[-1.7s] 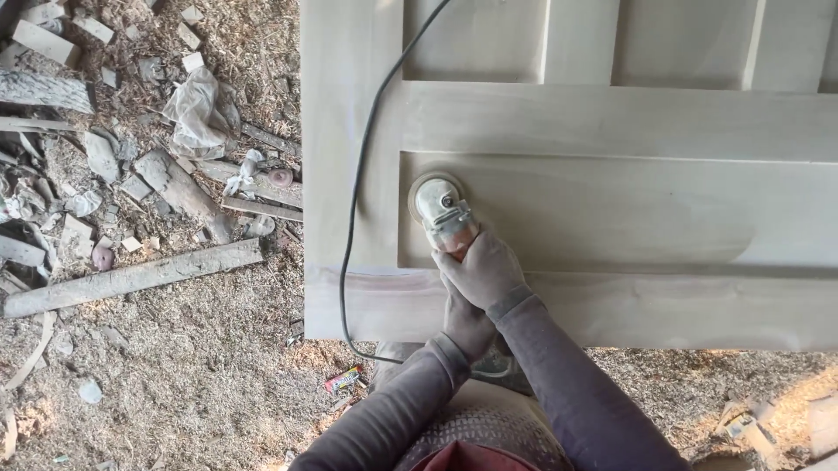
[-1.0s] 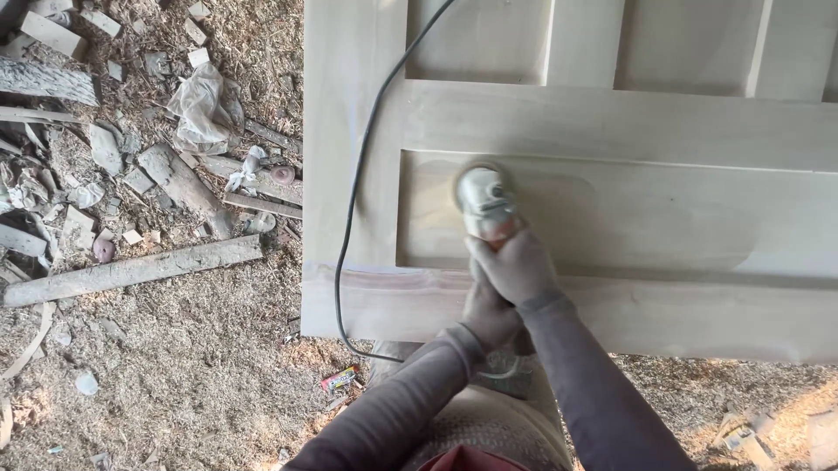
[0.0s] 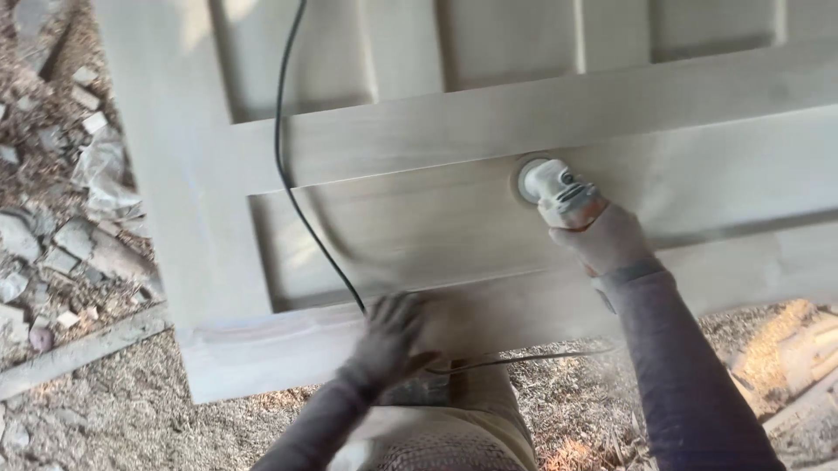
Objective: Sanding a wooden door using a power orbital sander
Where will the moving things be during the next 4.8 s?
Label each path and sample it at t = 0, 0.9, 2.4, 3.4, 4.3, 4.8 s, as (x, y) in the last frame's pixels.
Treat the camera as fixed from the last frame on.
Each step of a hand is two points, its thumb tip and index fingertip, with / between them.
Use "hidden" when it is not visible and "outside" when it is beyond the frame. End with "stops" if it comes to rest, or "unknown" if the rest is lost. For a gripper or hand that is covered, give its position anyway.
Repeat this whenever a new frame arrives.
corded power sander: (579, 209) (565, 233) (825, 179) (502, 218) outside outside
left hand: (438, 355)/(426, 316) (335, 290)/(324, 273) (564, 227)/(554, 179) (401, 238)/(384, 213) (688, 202)/(668, 163) (702, 194)/(689, 155)
right hand: (551, 233)/(568, 217) (542, 243)/(550, 229) (784, 188)/(795, 200) (502, 242)/(521, 228) (837, 175)/outside outside

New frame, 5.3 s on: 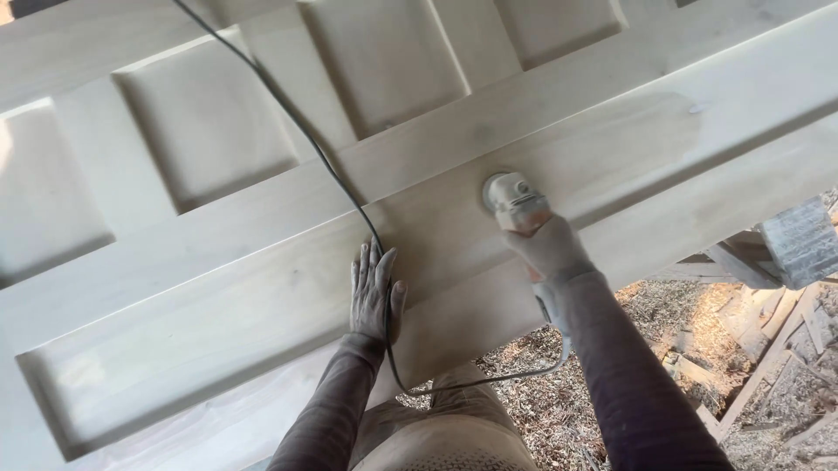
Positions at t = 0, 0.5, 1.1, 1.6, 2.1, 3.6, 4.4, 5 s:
corded power sander: (528, 222) (319, 312) (512, 216) (650, 174) (630, 210) (350, 330) (643, 215) (660, 199)
left hand: (403, 284)/(393, 251) (235, 345)/(223, 319) (418, 282)/(403, 242) (501, 244)/(489, 207) (485, 248)/(480, 215) (241, 388)/(218, 356) (477, 278)/(457, 238) (482, 271)/(464, 236)
right hand: (501, 237)/(515, 234) (327, 340)/(338, 326) (495, 239)/(512, 224) (619, 187)/(640, 184) (599, 221)/(612, 223) (349, 354)/(368, 326) (621, 239)/(629, 220) (632, 214)/(649, 217)

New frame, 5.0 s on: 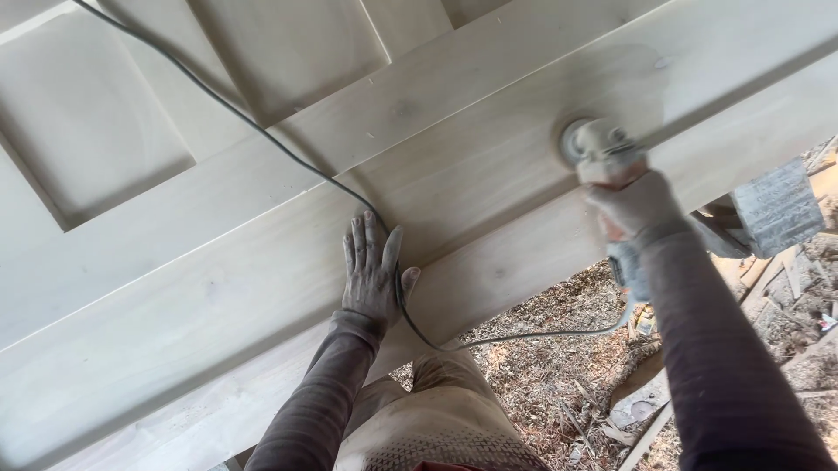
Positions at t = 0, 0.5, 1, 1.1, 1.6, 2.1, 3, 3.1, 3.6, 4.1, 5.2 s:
corded power sander: (613, 175) (457, 265) (276, 347) (231, 366) (260, 320) (520, 188) (363, 296) (304, 321) (193, 402) (186, 374) (105, 360)
left hand: (417, 269)/(398, 229) (301, 328)/(285, 286) (108, 411)/(95, 381) (89, 416)/(74, 389) (166, 365)/(122, 338) (358, 284)/(334, 240) (224, 332)/(194, 304) (171, 353)/(137, 328) (71, 400)/(38, 379) (34, 414)/(9, 380) outside
right hand: (581, 194)/(602, 195) (430, 288)/(451, 282) (267, 374)/(287, 354) (230, 393)/(246, 374) (260, 340)/(276, 329) (486, 219)/(517, 209) (331, 320)/(360, 299) (282, 344)/(308, 328) (165, 413)/(185, 403) (208, 353)/(192, 325) (130, 342)/(125, 327)

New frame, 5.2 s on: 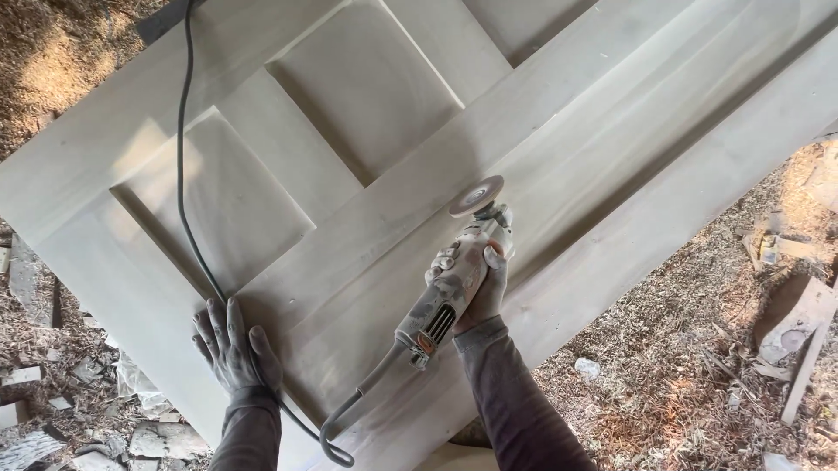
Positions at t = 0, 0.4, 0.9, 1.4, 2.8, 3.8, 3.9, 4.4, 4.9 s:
corded power sander: (461, 271) (457, 269) (474, 266) (461, 267) (519, 389) outside outside outside outside
left hand: (255, 328)/(230, 301) (255, 328)/(230, 301) (257, 326)/(231, 299) (257, 327)/(231, 301) (266, 332)/(253, 302) (606, 216)/(590, 215) (625, 202)/(608, 200) (679, 153)/(656, 154) (762, 93)/(729, 94)
right hand: (487, 246)/(470, 241) (481, 244)/(466, 234) (501, 242)/(481, 236) (484, 242)/(467, 232) (534, 374)/(498, 369) outside outside outside outside

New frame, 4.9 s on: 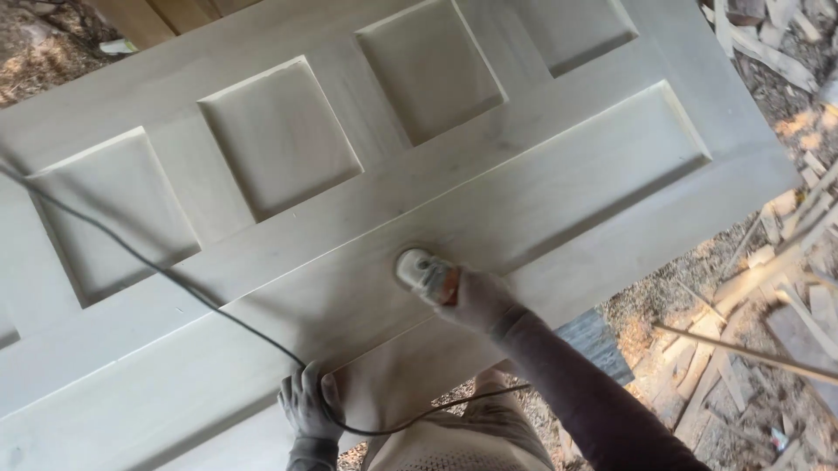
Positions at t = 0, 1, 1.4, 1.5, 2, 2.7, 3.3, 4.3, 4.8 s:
corded power sander: (441, 283) (594, 219) (479, 279) (451, 292) (415, 321) (630, 218) (712, 169) (521, 236) (646, 146)
left hand: (329, 377)/(320, 363) (424, 329)/(413, 315) (326, 400)/(309, 378) (303, 412)/(285, 392) (299, 412)/(284, 391) (472, 296)/(450, 273) (474, 288)/(455, 267) (462, 289)/(444, 267) (471, 284)/(449, 265)
right hand: (437, 305)/(454, 286) (577, 242)/(590, 231) (474, 304)/(490, 285) (449, 316)/(465, 298) (425, 343)/(434, 312) (611, 245)/(630, 229) (693, 185)/(699, 183) (531, 258)/(539, 237) (639, 161)/(640, 159)

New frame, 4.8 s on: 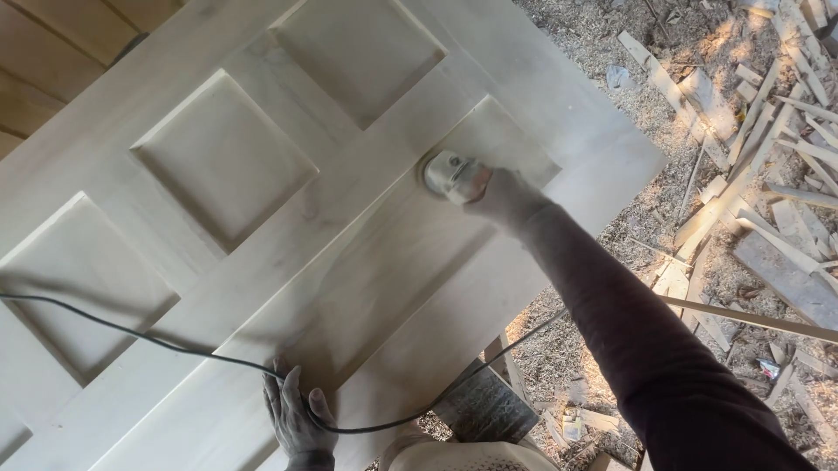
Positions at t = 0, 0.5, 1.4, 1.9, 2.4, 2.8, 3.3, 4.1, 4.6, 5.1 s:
corded power sander: (469, 183) (523, 159) (390, 263) (485, 170) (505, 166) (379, 272) (234, 399) (365, 289) (471, 223) (302, 352)
left hand: (315, 392)/(298, 369) (314, 391)/(299, 369) (315, 391)/(300, 368) (324, 389)/(304, 371) (322, 388)/(304, 367) (295, 426)/(277, 396) outside (294, 385)/(255, 362) (312, 360)/(288, 331) outside
right hand: (461, 207)/(472, 195) (507, 182)/(524, 178) (395, 291)/(408, 264) (478, 197)/(488, 187) (487, 189)/(511, 183) (374, 302)/(385, 286) (239, 418)/(248, 395) (345, 317)/(360, 287) (449, 238)/(473, 235) (297, 387)/(311, 361)

